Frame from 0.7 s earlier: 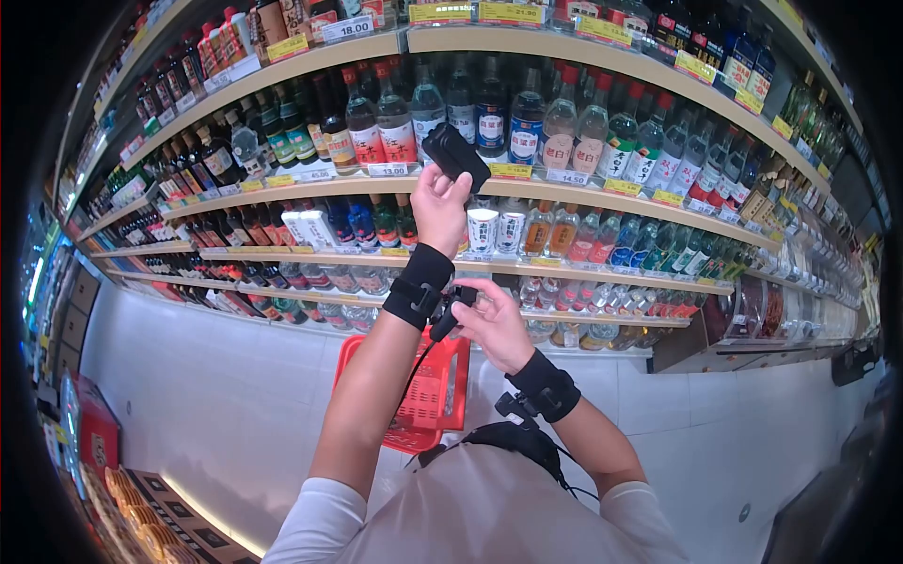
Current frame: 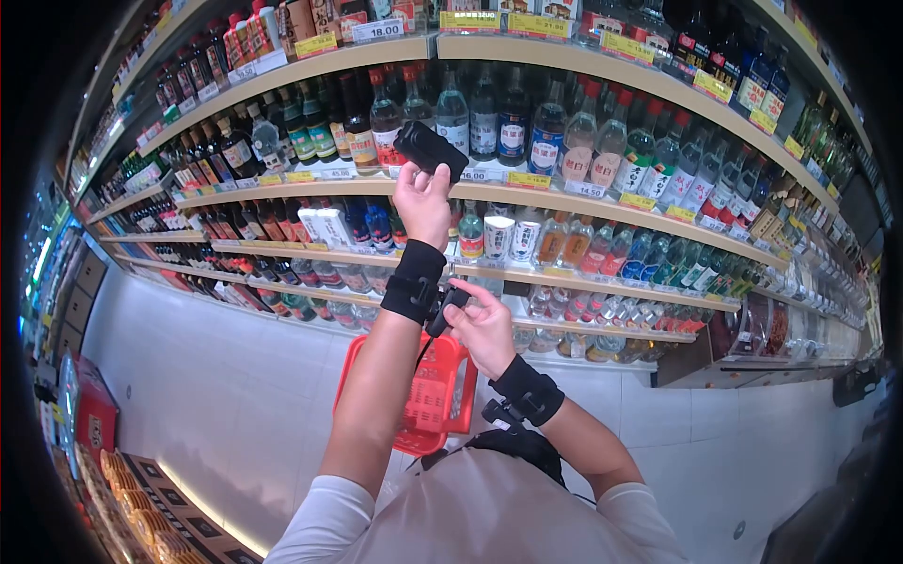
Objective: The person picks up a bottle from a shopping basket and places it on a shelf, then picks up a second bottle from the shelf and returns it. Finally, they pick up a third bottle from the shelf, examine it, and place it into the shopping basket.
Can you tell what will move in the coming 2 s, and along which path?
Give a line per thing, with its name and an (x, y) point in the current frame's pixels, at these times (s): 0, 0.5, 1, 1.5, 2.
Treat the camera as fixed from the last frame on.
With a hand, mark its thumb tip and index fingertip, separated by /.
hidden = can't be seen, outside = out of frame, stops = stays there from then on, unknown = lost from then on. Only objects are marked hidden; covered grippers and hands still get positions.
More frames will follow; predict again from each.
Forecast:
black rectangular handheld device: (430, 151) (427, 152) (493, 253) (521, 253) (519, 214)
left hand: (445, 167)/(431, 161) (440, 168)/(428, 164) (497, 282)/(494, 272) (480, 289)/(473, 261) (513, 325)/(517, 300)
right hand: (446, 310)/(452, 281) (434, 322)/(442, 284) (477, 270)/(498, 235) (512, 245)/(509, 226) (509, 212)/(507, 186)

